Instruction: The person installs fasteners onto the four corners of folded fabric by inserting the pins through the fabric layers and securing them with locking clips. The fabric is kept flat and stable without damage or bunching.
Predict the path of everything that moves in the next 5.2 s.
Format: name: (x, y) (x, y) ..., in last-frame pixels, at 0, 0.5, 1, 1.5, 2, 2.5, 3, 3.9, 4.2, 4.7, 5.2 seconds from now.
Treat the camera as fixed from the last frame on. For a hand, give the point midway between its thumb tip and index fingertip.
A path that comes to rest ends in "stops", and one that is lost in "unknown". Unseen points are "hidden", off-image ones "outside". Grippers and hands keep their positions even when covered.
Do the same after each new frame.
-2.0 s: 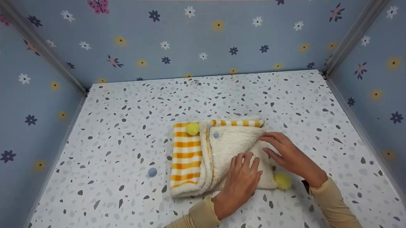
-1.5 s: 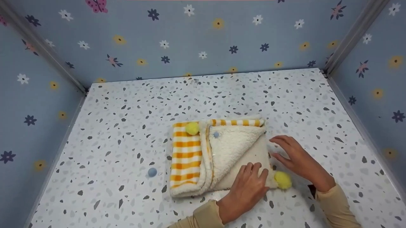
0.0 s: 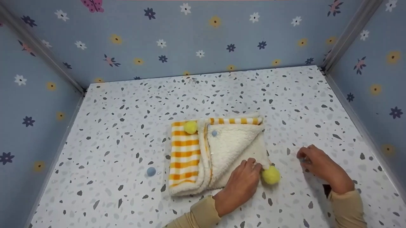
left hand: (252, 166) (253, 158) (252, 154) (250, 152) (248, 148) (243, 143) (242, 141) (242, 141) (242, 141) (244, 147) (247, 148)
right hand: (294, 159) (291, 156) (286, 154) (278, 152) (268, 149) (259, 151) (253, 154) (247, 152) (246, 151) (245, 152) (246, 147)

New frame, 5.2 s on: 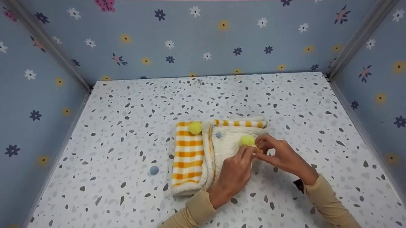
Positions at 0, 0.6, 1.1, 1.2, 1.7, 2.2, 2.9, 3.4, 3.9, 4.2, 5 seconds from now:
round blue fastener cap: (154, 170) (154, 170) (154, 170) (154, 170) (154, 170) (154, 170) hidden hidden hidden (162, 157) (190, 146)
left hand: (251, 151) (241, 145) (246, 163) (243, 162) (215, 154) (190, 151) (163, 153) (157, 163) (156, 158) (160, 152) (189, 142)

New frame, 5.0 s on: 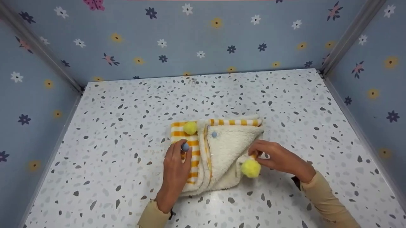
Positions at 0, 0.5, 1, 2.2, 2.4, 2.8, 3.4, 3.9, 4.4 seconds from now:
round blue fastener cap: (185, 147) (202, 146) (219, 147) hidden hidden hidden (248, 162) hidden hidden
left hand: (184, 142) (202, 141) (219, 141) (237, 145) (238, 147) (241, 150) (249, 159) (261, 170) (271, 183)
right hand: (248, 155) (247, 155) (246, 154) (245, 154) (245, 154) (245, 155) (251, 159) (258, 169) (268, 173)

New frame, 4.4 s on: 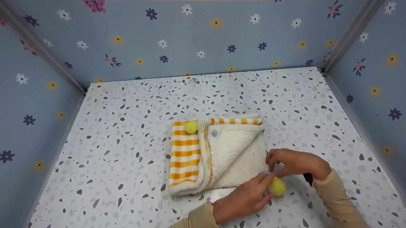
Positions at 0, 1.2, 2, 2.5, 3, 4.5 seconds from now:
left hand: (271, 181) (217, 137) (204, 130) (209, 131) (225, 139) (260, 186)
right hand: (268, 171) (239, 136) (222, 121) (223, 126) (236, 133) (262, 159)

